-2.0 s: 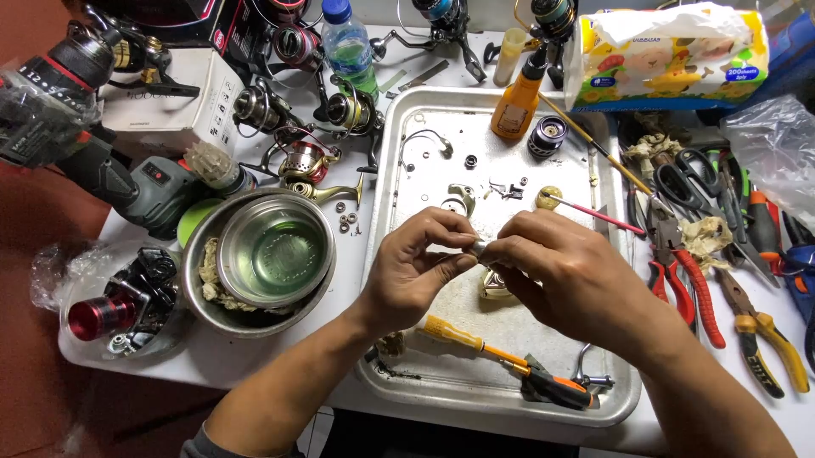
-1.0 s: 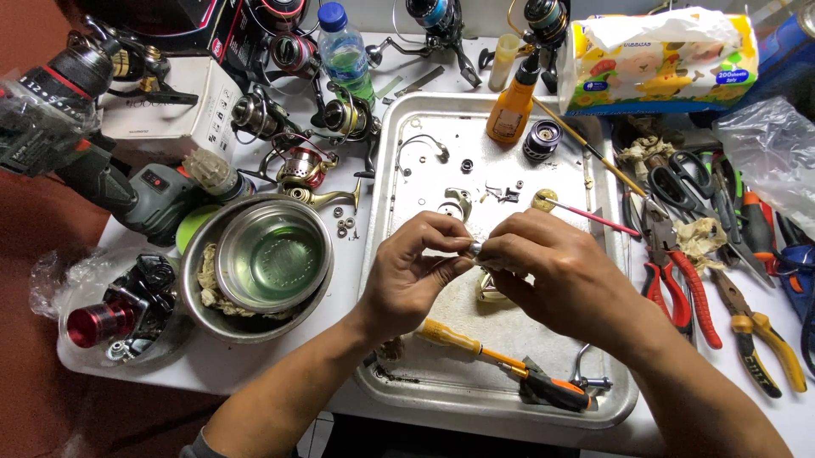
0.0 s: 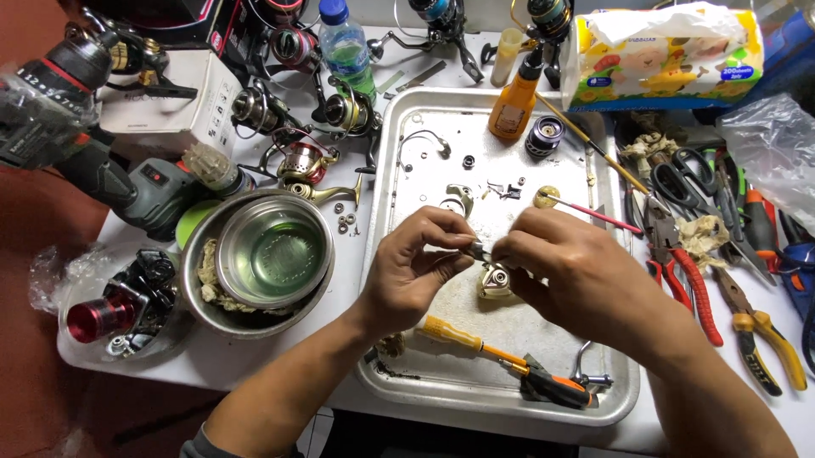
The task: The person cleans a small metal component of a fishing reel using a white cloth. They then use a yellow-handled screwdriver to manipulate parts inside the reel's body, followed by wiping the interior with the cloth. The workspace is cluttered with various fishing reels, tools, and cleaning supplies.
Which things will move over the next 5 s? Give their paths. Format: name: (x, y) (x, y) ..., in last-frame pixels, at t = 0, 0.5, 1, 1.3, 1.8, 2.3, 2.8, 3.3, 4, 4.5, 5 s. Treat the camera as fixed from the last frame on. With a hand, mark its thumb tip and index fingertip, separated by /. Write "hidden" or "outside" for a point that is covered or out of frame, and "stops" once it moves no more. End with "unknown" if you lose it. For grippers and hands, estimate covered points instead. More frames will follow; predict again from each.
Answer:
small curved dark chrome reel part: (479, 253) (474, 255) (479, 242) (474, 241) (466, 241) (470, 245) (473, 251) (465, 245) (463, 248) (461, 250) (475, 254)
stained white wiping cloth: (490, 251) (496, 249) (501, 248) (473, 248) (489, 250) (493, 245) (496, 248) (525, 219) (486, 258) (546, 221) (541, 214)
left hand: (468, 263)/(461, 248) (454, 242)/(457, 223) (469, 249)/(462, 237) (452, 231)/(451, 220) (465, 248)/(462, 235) (468, 251)/(462, 243) (467, 262)/(465, 252) (443, 231)/(452, 220) (464, 256)/(464, 238) (442, 236)/(452, 221) (473, 273)/(457, 227)
right hand: (505, 262)/(503, 263) (510, 268)/(507, 258) (474, 248)/(481, 239) (485, 257)/(470, 245) (484, 257)/(478, 246) (477, 258)/(474, 241) (476, 259)/(478, 252) (523, 222)/(530, 209) (481, 264)/(480, 255) (553, 231)/(539, 212) (543, 222)/(521, 193)

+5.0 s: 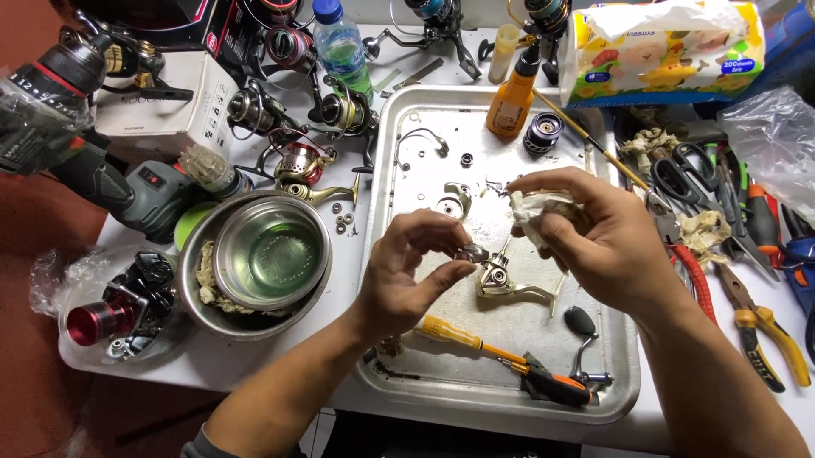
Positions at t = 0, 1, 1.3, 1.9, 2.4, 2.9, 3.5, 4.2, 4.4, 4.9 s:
small curved dark chrome reel part: (470, 253) (475, 236) (468, 223) (468, 233) (472, 235) (477, 237) (459, 220) (479, 222) (490, 212) (485, 226)
stained white wiping cloth: (537, 211) (498, 218) (519, 198) (487, 209) (455, 232) (464, 223) (486, 204) (470, 253) (447, 232) (455, 239)
left hand: (469, 272)/(452, 226) (465, 252)/(468, 241) (454, 238)/(458, 218) (453, 246)/(460, 224) (458, 253)/(439, 218) (458, 256)/(436, 218) (446, 239)/(431, 199) (465, 266)/(442, 203) (451, 245)/(433, 197) (439, 247)/(449, 219)
right hand: (539, 219)/(517, 190) (496, 223)/(483, 216) (510, 195)/(512, 173) (501, 203)/(487, 192) (481, 233)/(455, 225) (490, 240)/(470, 201) (492, 217)/(493, 200) (496, 228)/(483, 201) (508, 228)/(505, 190) (489, 235)/(480, 209)

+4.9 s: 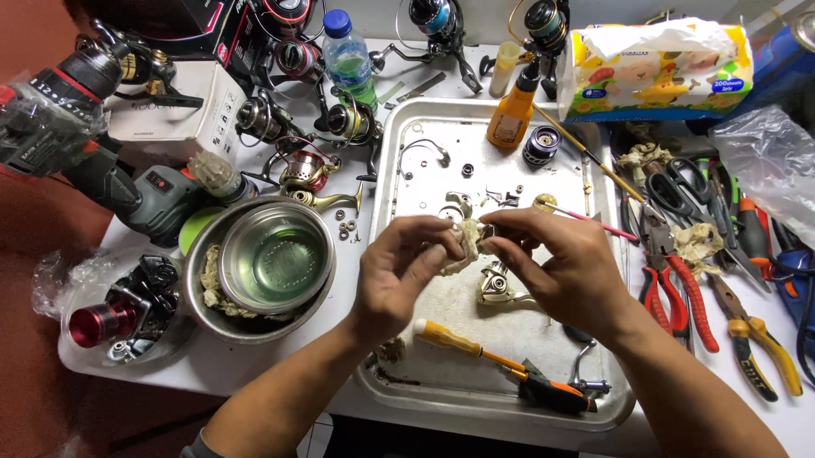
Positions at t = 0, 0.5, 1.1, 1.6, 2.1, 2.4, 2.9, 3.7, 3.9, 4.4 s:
small curved dark chrome reel part: (489, 233) (481, 239) (482, 234) (483, 230) (484, 235) (482, 234) (480, 233) (491, 213) (487, 229) (468, 237)
stained white wiping cloth: (461, 244) (458, 255) (462, 258) (466, 266) (460, 266) (458, 264) (459, 266) (468, 277) (464, 280) (462, 282)
left hand: (445, 251)/(454, 225) (466, 242)/(465, 235) (469, 250)/(468, 242) (468, 249)/(465, 232) (456, 242)/(454, 237) (465, 244)/(461, 237) (469, 246)/(465, 238) (470, 250)/(466, 239) (472, 255)/(465, 217) (464, 252)/(465, 231)
right hand: (493, 241)/(484, 216) (482, 245)/(470, 227) (476, 260)/(471, 240) (481, 235)/(480, 217) (485, 240)/(483, 229) (486, 244)/(488, 243) (491, 234)/(497, 240) (511, 217)/(515, 221) (502, 230)/(510, 241) (477, 249)/(472, 253)

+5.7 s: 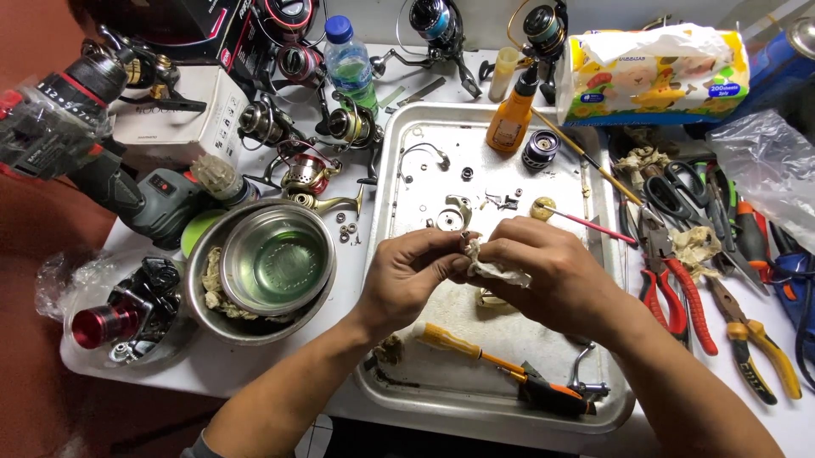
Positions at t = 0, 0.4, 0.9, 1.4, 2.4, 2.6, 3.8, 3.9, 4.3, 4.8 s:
small curved dark chrome reel part: (463, 242) (466, 241) (465, 266) (467, 251) (473, 254) (476, 254) (469, 294) (474, 291) (454, 239) (444, 227)
stained white wiping cloth: (492, 266) (500, 260) (482, 269) (505, 271) (493, 249) (504, 250) (495, 259) (501, 256) (503, 233) (438, 303)
left hand: (464, 262)/(472, 238) (470, 258)/(475, 235) (465, 257)/(473, 236) (462, 253)/(476, 237) (471, 260)/(473, 240) (474, 263)/(474, 241) (471, 279)/(481, 260) (474, 277)/(481, 257) (450, 240)/(454, 215) (434, 227)/(432, 198)
right hand: (472, 280)/(476, 261) (486, 262)/(481, 259) (476, 278)/(475, 278) (490, 276)/(492, 273) (479, 255)/(481, 243) (482, 261)/(482, 246) (490, 259)/(480, 256) (495, 260)/(484, 252) (491, 238)/(486, 228) (461, 288)/(457, 249)

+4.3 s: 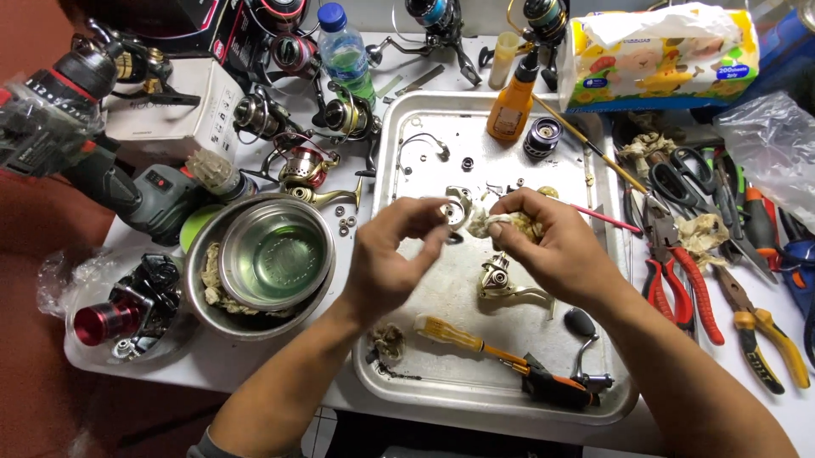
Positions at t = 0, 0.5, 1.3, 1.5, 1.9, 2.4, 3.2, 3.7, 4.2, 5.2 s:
small curved dark chrome reel part: (451, 232) (440, 220) (441, 244) (485, 215) (460, 243) (450, 243) (457, 235) (457, 230) (455, 234) (462, 238)
stained white wiping cloth: (499, 225) (438, 299) stops
left hand: (447, 233)/(451, 207) (431, 219)/(429, 190) (452, 247)/(448, 219) (434, 222)/(424, 195) (466, 264)/(471, 231) (461, 255)/(465, 233) (442, 242)/(443, 215) (461, 246)/(460, 233) (456, 237)/(458, 233) (464, 251)/(460, 244)
right hand: (490, 230)/(485, 220) (459, 281)/(455, 242) (455, 275)/(447, 262) (503, 241)/(500, 214) (479, 272)/(479, 246) (476, 265)/(469, 248) (475, 255)/(470, 242) (474, 254)/(470, 241) (469, 260)/(468, 242) (480, 241)/(469, 233)

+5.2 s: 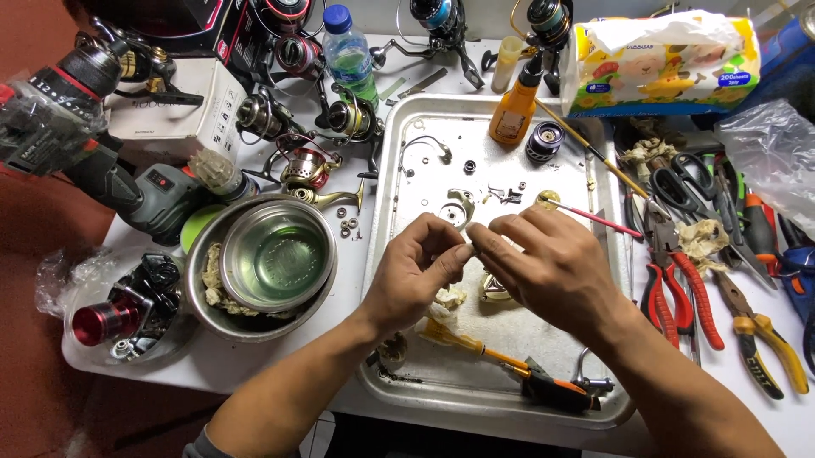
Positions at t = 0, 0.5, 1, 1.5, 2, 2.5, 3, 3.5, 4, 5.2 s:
small curved dark chrome reel part: (467, 239) (479, 251) (472, 259) (491, 239) (505, 239) (552, 234) (553, 234) (554, 233) hidden hidden
stained white wiping cloth: (447, 302) (447, 302) (447, 302) (447, 302) (447, 302) (447, 302) (441, 293) (448, 257) (432, 254) (430, 295)
pale gold fishing reel body: (495, 288) (495, 288) (495, 288) (495, 288) (495, 288) (495, 288) (495, 288) (495, 288) (495, 288) (464, 242)
left hand: (469, 253)/(464, 246) (469, 250)/(468, 231) (460, 244)/(467, 230) (471, 254)/(473, 233) (475, 259)/(473, 232) (468, 258)/(455, 245) (422, 291)/(433, 279) (455, 274)/(455, 244) (440, 259)/(433, 248) (443, 247)/(471, 219)
right hand: (484, 242)/(473, 234) (486, 242)/(475, 232) (486, 261)/(480, 242) (499, 265)/(502, 236) (507, 255)/(512, 242) (549, 248)/(579, 235) (514, 250)/(512, 251) (470, 269)/(478, 265) (507, 275)/(512, 243) (512, 235)/(506, 239)

